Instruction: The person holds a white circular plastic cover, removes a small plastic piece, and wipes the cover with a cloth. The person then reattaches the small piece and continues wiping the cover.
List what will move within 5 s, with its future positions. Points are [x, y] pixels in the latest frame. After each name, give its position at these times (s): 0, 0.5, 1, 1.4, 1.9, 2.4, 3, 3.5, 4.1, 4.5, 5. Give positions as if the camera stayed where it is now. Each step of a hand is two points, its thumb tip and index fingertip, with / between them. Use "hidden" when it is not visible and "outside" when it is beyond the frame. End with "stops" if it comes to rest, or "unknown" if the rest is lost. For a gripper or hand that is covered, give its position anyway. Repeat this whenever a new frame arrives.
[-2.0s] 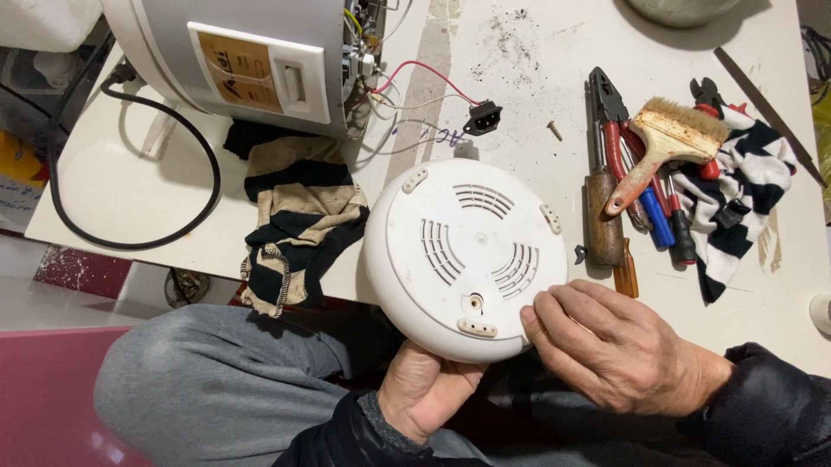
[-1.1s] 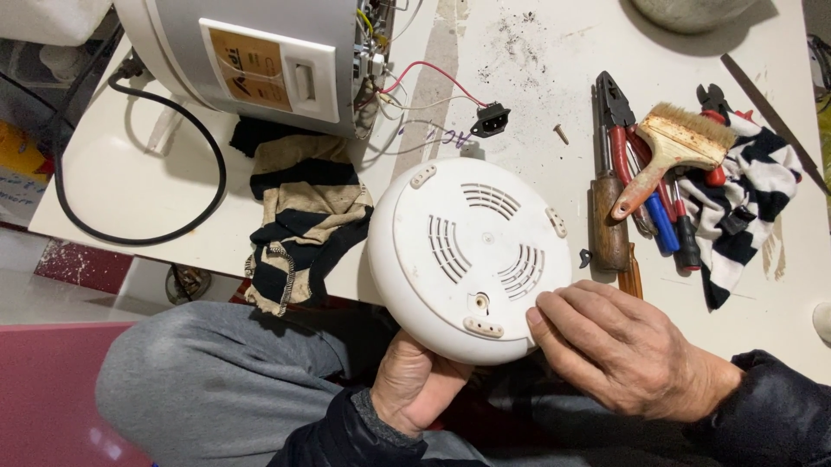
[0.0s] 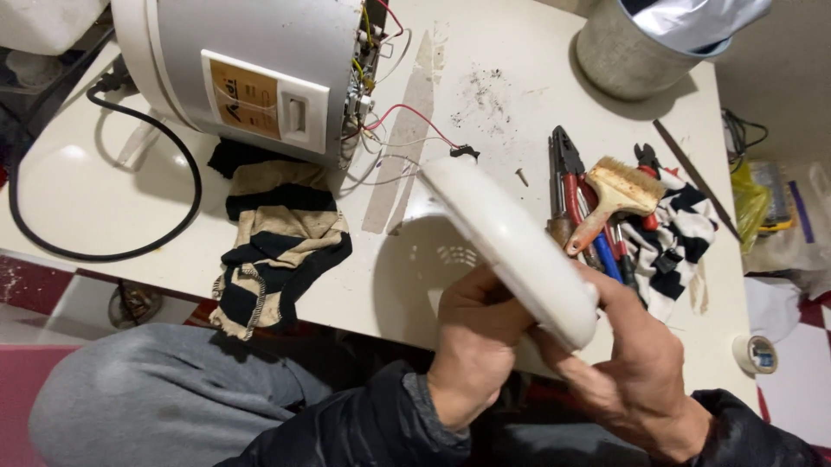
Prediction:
white round plastic cover: [509, 249] [522, 262] [524, 280] [532, 284] [543, 295] [537, 301] [539, 300] [543, 309] [532, 319] [540, 313] [544, 361]
small white plastic piece: [517, 294] [553, 282] [599, 267] [600, 267] [609, 278] [601, 276] [592, 273] [594, 282] [576, 290] [578, 289] [568, 317]
left hand: [549, 293]/[547, 285] [604, 276]/[598, 264] [593, 271]/[577, 288] [599, 277]/[591, 273] [608, 280]/[606, 275] [609, 281]/[607, 279] [596, 278]/[597, 271] [590, 282]/[594, 262] [572, 275]/[569, 259] [572, 270]/[559, 238] [555, 302]/[538, 266]
right hand: [549, 336]/[576, 268] [610, 303]/[591, 277] [618, 315]/[584, 275] [623, 315]/[583, 268] [639, 322]/[580, 250] [620, 322]/[577, 266] [615, 290]/[578, 254] [600, 279]/[578, 252] [585, 282]/[565, 260] [588, 282]/[569, 262] [582, 313]/[559, 296]

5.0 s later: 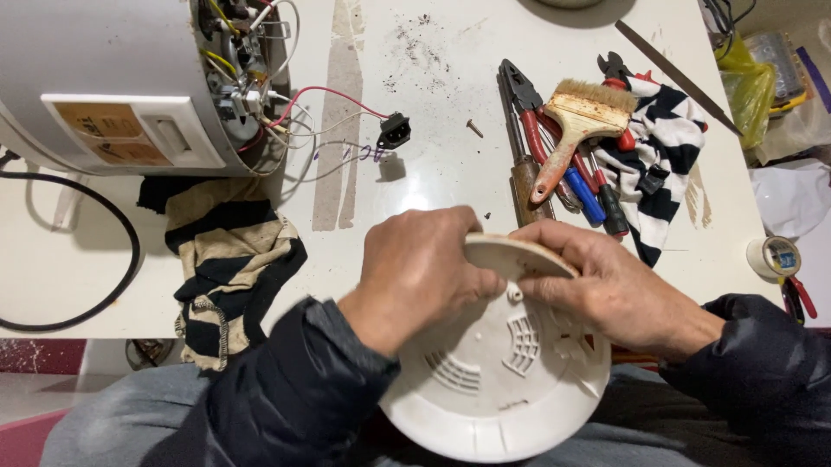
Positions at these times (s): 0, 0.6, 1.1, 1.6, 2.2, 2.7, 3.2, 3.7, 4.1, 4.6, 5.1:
white round plastic cover: [496, 348] [476, 356] [481, 348] [489, 349] [500, 340] [519, 290] [514, 195] [490, 188] [479, 184] [486, 176] [482, 233]
small white plastic piece: [514, 294] [499, 300] [496, 296] [502, 290] [511, 282] [525, 236] [520, 236] [482, 260] [468, 254] stops
left hand: [498, 282]/[475, 245] [480, 301]/[458, 290] [482, 293]/[461, 288] [492, 282]/[464, 287] [491, 277]/[469, 278] [513, 230]/[487, 223] [402, 237]/[344, 126] [441, 269]/[451, 206] [437, 271]/[444, 214] [437, 270]/[440, 208] [354, 263]/[325, 183]
right hand: [526, 288]/[502, 273] [491, 318]/[497, 300] [490, 313]/[496, 287] [517, 284]/[496, 279] [530, 272]/[513, 269] [577, 272]/[525, 192] [589, 279]/[547, 222] [506, 272]/[498, 249] [524, 250]/[517, 220] [531, 246]/[521, 225] [577, 278]/[551, 238]

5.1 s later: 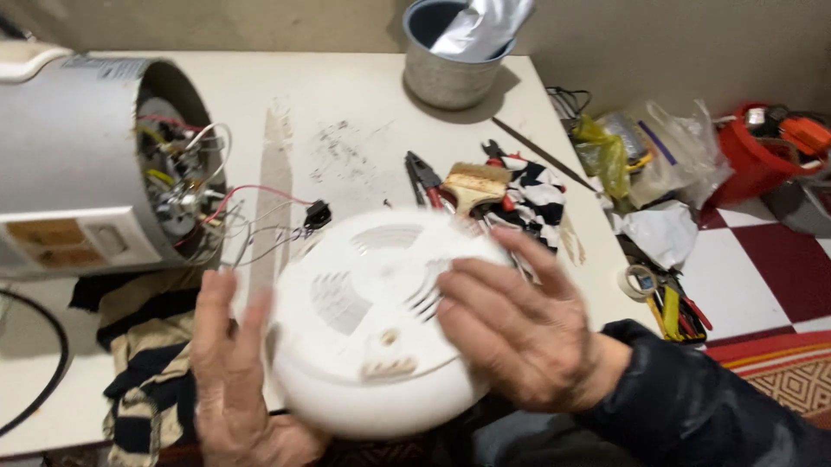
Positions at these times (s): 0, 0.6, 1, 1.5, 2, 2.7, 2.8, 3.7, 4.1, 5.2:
white round plastic cover: [392, 318] [317, 270] [334, 316] [331, 352] [365, 346] [286, 372] [257, 382] [226, 419] [251, 381] [322, 356]
small white plastic piece: [387, 340] [318, 312] [279, 296] [278, 338] [301, 321] [195, 364] [158, 375] [131, 422] [173, 382] [273, 355]
beige and black striped cloth: [145, 357] [145, 357] [145, 357] [145, 357] [145, 357] [145, 357] [145, 357] [270, 291] [272, 267] [184, 301]
wooden paintbrush: [473, 188] [473, 188] [473, 188] [464, 182] [477, 172] [421, 226] stops
red-handled wire cutters: [496, 161] [496, 161] [496, 161] [497, 158] [515, 138] [465, 182] stops
left hand: [291, 362]/[259, 297] [265, 285]/[246, 276] [285, 311]/[278, 274] [277, 427]/[273, 383] [301, 361]/[314, 324] [175, 413]/[213, 364] [131, 431]/[170, 370] outside/[129, 388] [120, 435]/[180, 357] [333, 388]/[237, 339]
right hand: [464, 343]/[446, 313] [535, 205]/[536, 187] [504, 209]/[507, 198] [473, 184]/[480, 179] [514, 185]/[492, 171] [353, 244]/[337, 244] [337, 256]/[321, 254] [338, 248]/[334, 248] [353, 234]/[350, 238] [271, 310]/[254, 288]

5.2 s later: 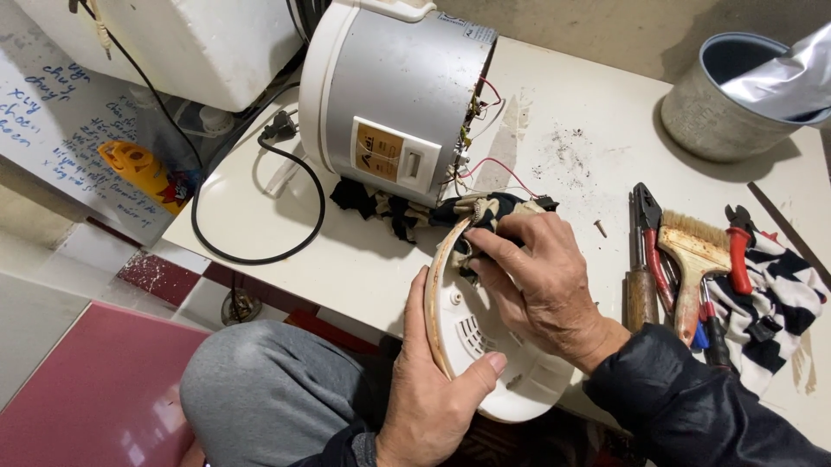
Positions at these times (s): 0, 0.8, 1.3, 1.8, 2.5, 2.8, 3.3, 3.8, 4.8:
white round plastic cover: [497, 324] [503, 333] [496, 329] [501, 331] [498, 324] [493, 330] [491, 307] [493, 304] [500, 303]
small white plastic piece: [454, 298] [455, 298] [455, 298] [454, 294] [453, 288] [435, 298] [432, 283] [433, 291] [450, 291]
beige and black striped cloth: [474, 214] [467, 221] [467, 221] [467, 221] [461, 216] [483, 209] [548, 213] [526, 211] [491, 225]
left hand: [498, 359]/[428, 268] [493, 359]/[434, 273] [487, 358]/[431, 269] [488, 353]/[440, 263] [476, 341]/[443, 253] [444, 343]/[429, 267] [442, 332]/[414, 261] [402, 300]/[426, 260] [433, 294]/[451, 257]
right hand: [477, 259]/[474, 233] [477, 256]/[474, 251] [472, 249]/[470, 232] [472, 255]/[473, 248] [482, 249]/[471, 243] [592, 194]/[570, 200] [592, 219]/[591, 236] [577, 229]/[579, 237] [480, 287]/[473, 268]

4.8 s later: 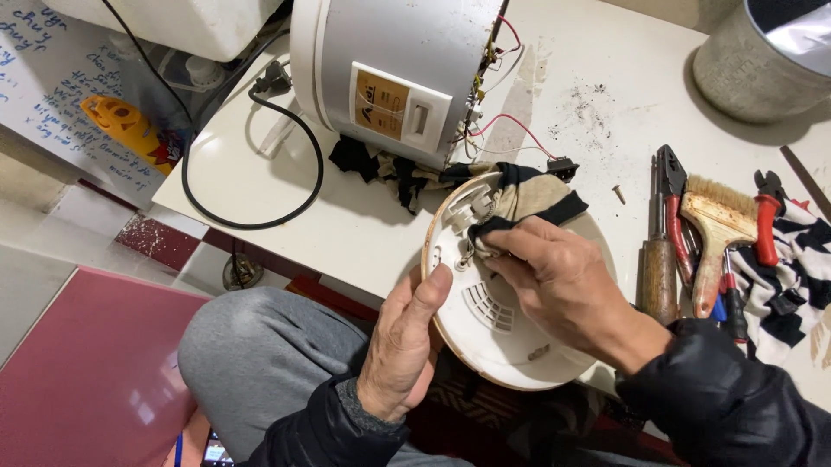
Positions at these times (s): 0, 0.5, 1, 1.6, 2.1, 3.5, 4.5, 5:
white round plastic cover: [517, 282] [525, 285] [533, 283] [535, 285] [528, 287] [519, 292] stops
small white plastic piece: [462, 267] hidden hidden hidden [484, 272] [477, 270] [476, 280] [466, 278]
left hand: [444, 272]/[463, 229] [456, 272]/[475, 238] [461, 266]/[484, 237] [470, 279]/[483, 240] [446, 265]/[471, 235] [444, 271]/[465, 241] [442, 270]/[473, 258] [444, 270]/[471, 256]
right hand: [493, 261]/[485, 240] [490, 267]/[483, 255] [481, 261]/[481, 273] [469, 246]/[475, 249] [495, 252]/[495, 245] [484, 277]/[486, 261] [473, 298]/[490, 278] [475, 275]/[473, 266]

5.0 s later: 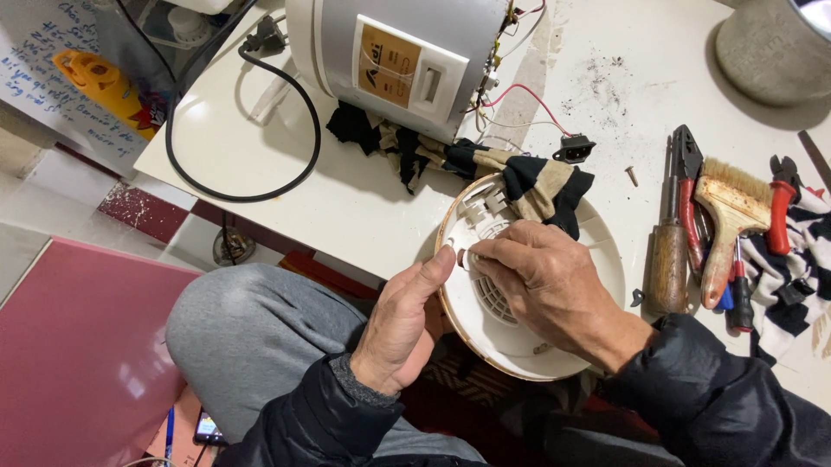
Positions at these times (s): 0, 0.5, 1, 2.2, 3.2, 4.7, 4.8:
white round plastic cover: [530, 276] [530, 277] [530, 277] [536, 287] [537, 289] [532, 304] [530, 301]
beige and black striped cloth: [519, 176] [519, 176] [519, 176] [519, 176] [526, 182] [505, 207] [506, 204]
left hand: [449, 250]/[476, 236] [449, 252]/[476, 235] [451, 254]/[480, 240] [471, 268]/[460, 248] [469, 261]/[459, 241] [465, 274]/[458, 258] [463, 266]/[459, 258]
right hand: [479, 256]/[478, 246] [472, 259]/[472, 250] [470, 264]/[477, 250] [493, 266]/[482, 260] [563, 210]/[569, 195] [518, 293]/[497, 282] [547, 281]/[513, 251]

